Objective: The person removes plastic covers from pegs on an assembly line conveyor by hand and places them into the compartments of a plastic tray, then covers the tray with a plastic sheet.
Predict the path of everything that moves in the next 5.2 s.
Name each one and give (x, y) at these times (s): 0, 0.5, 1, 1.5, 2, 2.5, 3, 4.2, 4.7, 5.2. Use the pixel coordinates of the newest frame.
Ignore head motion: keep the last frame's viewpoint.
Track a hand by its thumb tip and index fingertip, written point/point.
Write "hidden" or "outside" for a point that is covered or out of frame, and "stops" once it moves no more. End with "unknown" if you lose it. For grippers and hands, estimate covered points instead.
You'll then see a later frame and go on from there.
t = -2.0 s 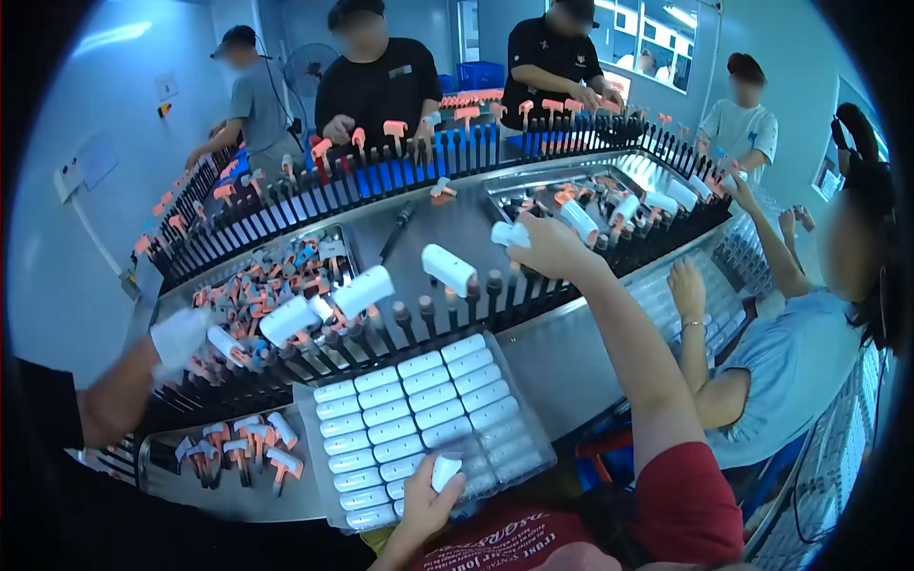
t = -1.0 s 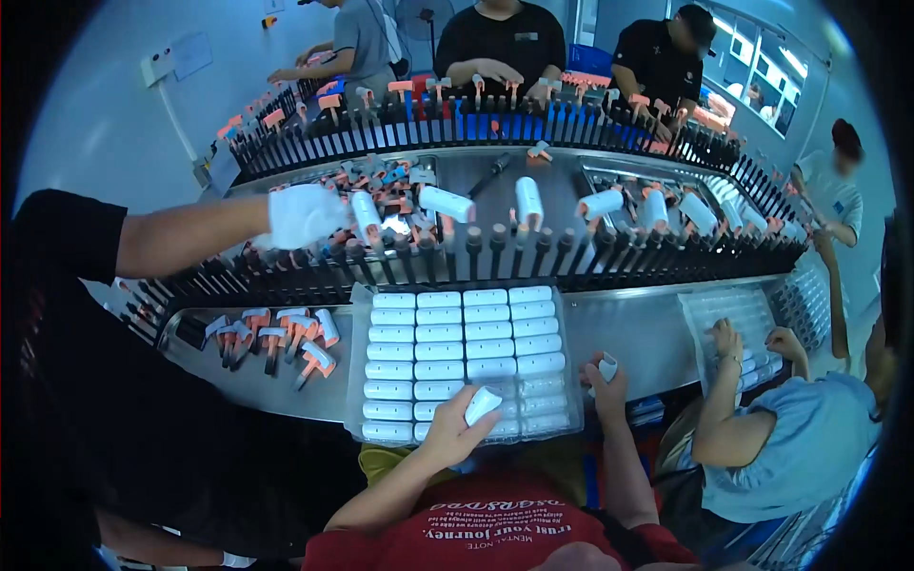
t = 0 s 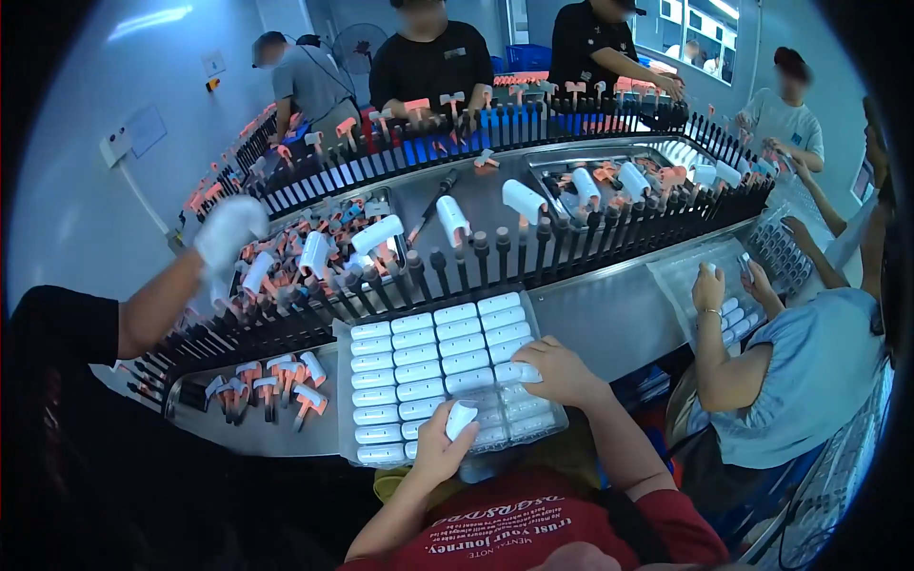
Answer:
white plastic cover: (460, 420) (462, 421) (457, 421) (490, 314) (435, 230) (403, 249) (348, 225) hidden hidden hidden
bunch of white plastic covers: (517, 373) (510, 377) (526, 361) (588, 384) (590, 391) (607, 391) (622, 373) (520, 371) (571, 345) (500, 361)
white plastic cover: hidden hidden hidden hidden hidden hidden hidden hidden (507, 345) (445, 376)
left hand: (475, 427)/(465, 410) (476, 429)/(467, 412) (470, 426)/(467, 416) (504, 332)/(494, 306) (454, 238)/(443, 242) (409, 258)/(390, 249) (361, 238)/(341, 222) (497, 362)/(498, 347) (536, 377)/(529, 343) (452, 403)/(444, 369)
right hand: (528, 385)/(518, 360) (520, 388)/(514, 370) (531, 373)/(535, 349) (588, 384)/(594, 374) (587, 395)/(597, 381) (603, 395)/(613, 380) (624, 371)/(624, 367) (518, 398)/(522, 365) (574, 364)/(580, 341) (508, 378)/(508, 355)

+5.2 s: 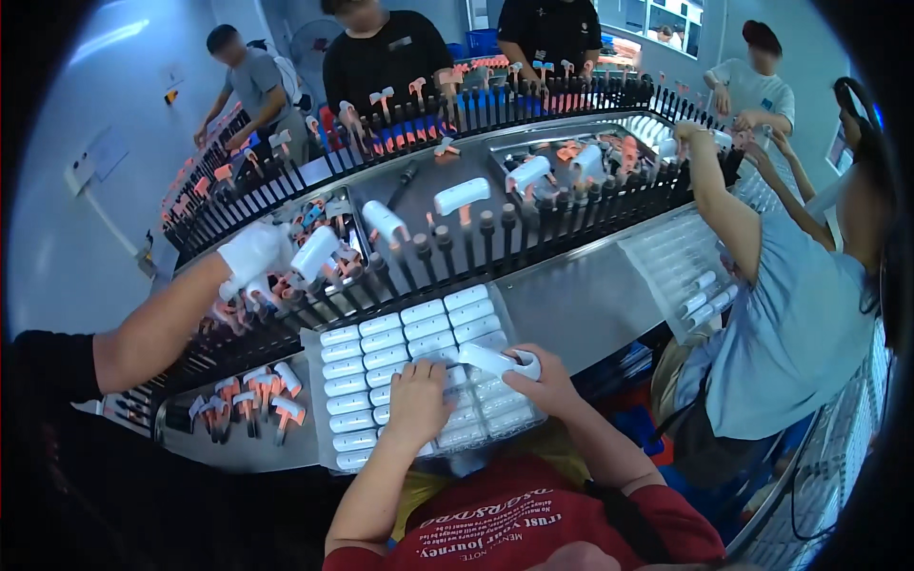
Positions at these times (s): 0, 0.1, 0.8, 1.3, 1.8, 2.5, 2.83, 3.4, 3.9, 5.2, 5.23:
bunch of white plastic covers: (498, 361) (503, 357) (572, 251) (544, 227) (417, 244) (416, 281) (481, 329) (514, 362) (518, 371) (398, 338) (416, 343)
white plastic cover: (444, 377) (447, 376) (448, 367) (455, 440) (456, 438) (296, 322) (275, 285) (229, 321) (181, 351) hidden hidden
left hand: (451, 404)/(443, 369) (453, 397)/(446, 364) (452, 400)/(450, 379) (459, 451)/(444, 436) (462, 447)/(448, 431) (305, 336)/(287, 312) (282, 299)/(278, 278) (235, 331)/(218, 316) (234, 391)/(204, 387) (427, 453)/(414, 426) (427, 449)/(414, 423)
right hand: (507, 378)/(507, 355) (512, 375)/(512, 352) (576, 266)/(579, 250) (547, 240)/(556, 223) (426, 265)/(433, 241) (424, 309)/(429, 282) (486, 352)/(486, 330) (511, 384)/(513, 368) (516, 393)/(520, 371) (401, 354)/(386, 323) (415, 357)/(400, 327)

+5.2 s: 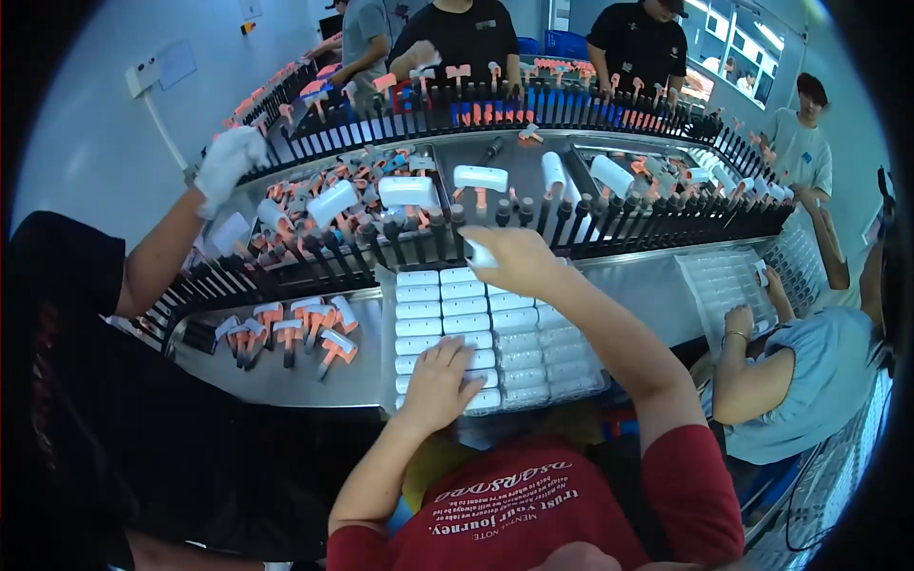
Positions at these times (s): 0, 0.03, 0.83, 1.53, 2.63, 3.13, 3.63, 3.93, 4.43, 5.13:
bunch of white plastic covers: (478, 254) (496, 263) (596, 294) (612, 329) (603, 337) (606, 337) (603, 331) (603, 328) (654, 227) (538, 165)
white plastic cover: (468, 341) (468, 341) (518, 220) (454, 158) (338, 195) hidden hidden hidden hidden hidden
bunch of white plastic covers: hidden hidden hidden hidden (505, 284) (503, 273) (509, 305) (508, 393) (496, 355) (497, 359)
left hand: (479, 382)/(471, 351) (480, 378)/(472, 348) (513, 246)/(510, 214) (452, 183)/(436, 162) (403, 284)/(373, 251) (507, 309)/(505, 283) (511, 326)/(498, 288) (521, 403)/(500, 374) (508, 373)/(496, 355) (502, 368)/(497, 352)
right hand: (478, 271)/(468, 236) (492, 277)/(482, 243) (585, 312)/(592, 291) (608, 331)/(613, 321) (600, 345)/(609, 329) (599, 346)/(611, 330) (595, 341)/(607, 324) (597, 337)/(608, 322) (645, 234)/(651, 224) (536, 181)/(553, 167)

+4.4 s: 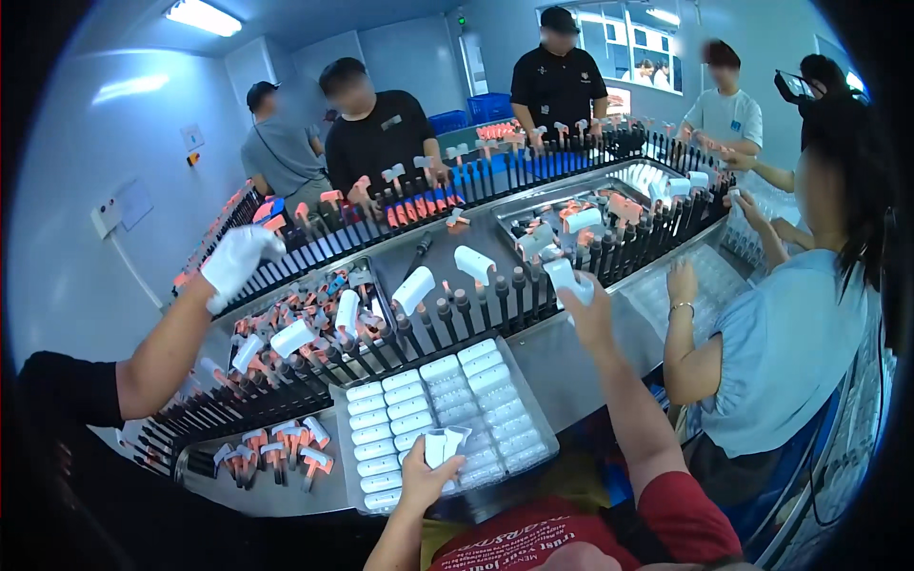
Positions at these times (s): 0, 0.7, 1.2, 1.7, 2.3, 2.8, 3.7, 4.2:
bunch of white plastic covers: (568, 281) (438, 265) (405, 328) (467, 276) (344, 300) (330, 354) (513, 360) (523, 416)
bunch of white plastic covers: (444, 445) (444, 449) (445, 446) (456, 432) (458, 444) (454, 444) (232, 362) (183, 363)
left hand: (460, 459)/(446, 444) (450, 456)/(445, 442) (456, 456)/(448, 441) (468, 444)/(450, 426) (470, 452)/(455, 436) (467, 451)/(453, 431) (248, 363)/(230, 360) (193, 372)/(188, 370)
right hand: (559, 292)/(566, 279) (439, 281)/(454, 261) (406, 345)/(395, 313) (445, 278)/(452, 278) (339, 317)/(359, 304) (339, 373)/(315, 339) (509, 369)/(501, 352) (517, 423)/(513, 401)

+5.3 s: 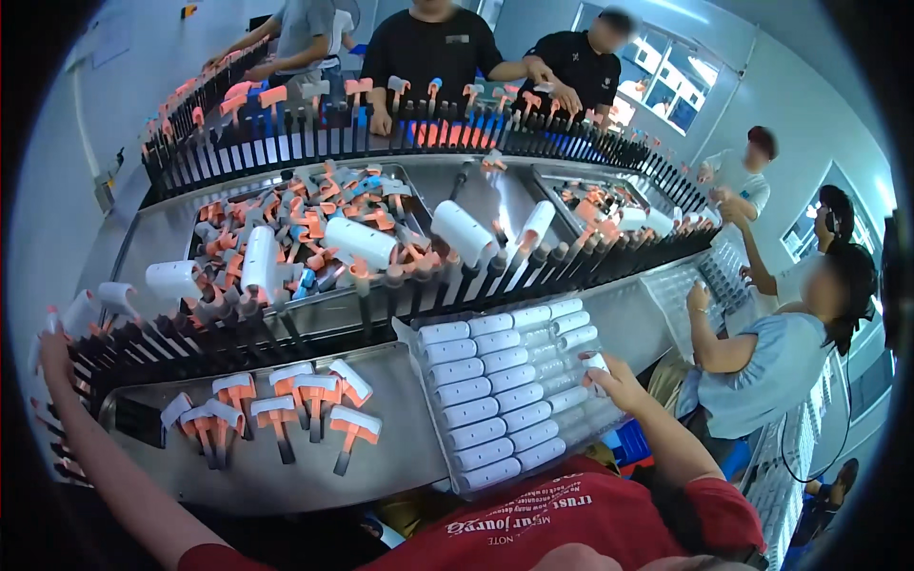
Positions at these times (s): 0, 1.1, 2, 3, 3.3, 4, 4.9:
bunch of white plastic covers: (594, 367) (423, 207) hidden hidden hidden hidden hidden
white plastic cover: hidden hidden hidden (508, 340) (525, 391) (587, 310) (547, 201)
white plastic cover: hidden hidden hidden (565, 325) (566, 331) (605, 343) (632, 264)
right hand: (592, 374)/(582, 361) (430, 219)/(437, 210) (550, 370)/(537, 351) (567, 342)/(563, 320) (568, 348)/(564, 328) (601, 351)/(609, 336) (628, 271)/(628, 258)

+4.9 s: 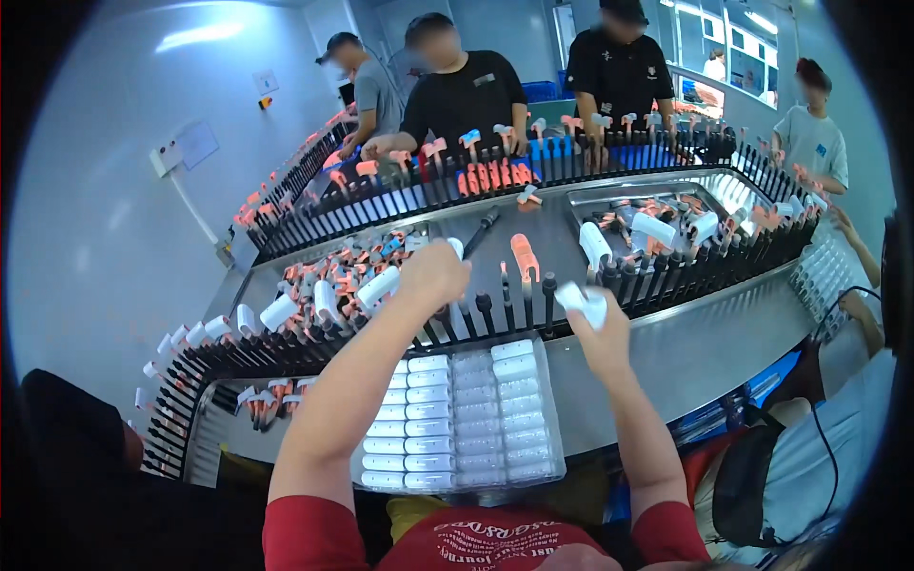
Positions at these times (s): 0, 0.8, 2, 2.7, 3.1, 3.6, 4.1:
white plastic cover: (453, 251) (338, 295) hidden hidden hidden hidden hidden
white plastic cover: (583, 303) (390, 283) (486, 261) (505, 374) (505, 371) (508, 368) (348, 239)
white plastic cover: (513, 350) hidden (522, 352) (408, 308) (362, 302) (313, 304) (275, 306)
left hand: (464, 266)/(440, 266) (354, 308)/(331, 294) (525, 369)/(514, 343) (426, 309)/(423, 312) (353, 282)/(369, 293) (344, 285)/(338, 290) (292, 302)/(280, 308)
right hand: (570, 313)/(583, 294) (388, 295)/(398, 271) (480, 278)/(492, 260) (510, 380)/(504, 361) (506, 381)/(507, 364) (511, 378)/(511, 364) (368, 257)/(370, 234)

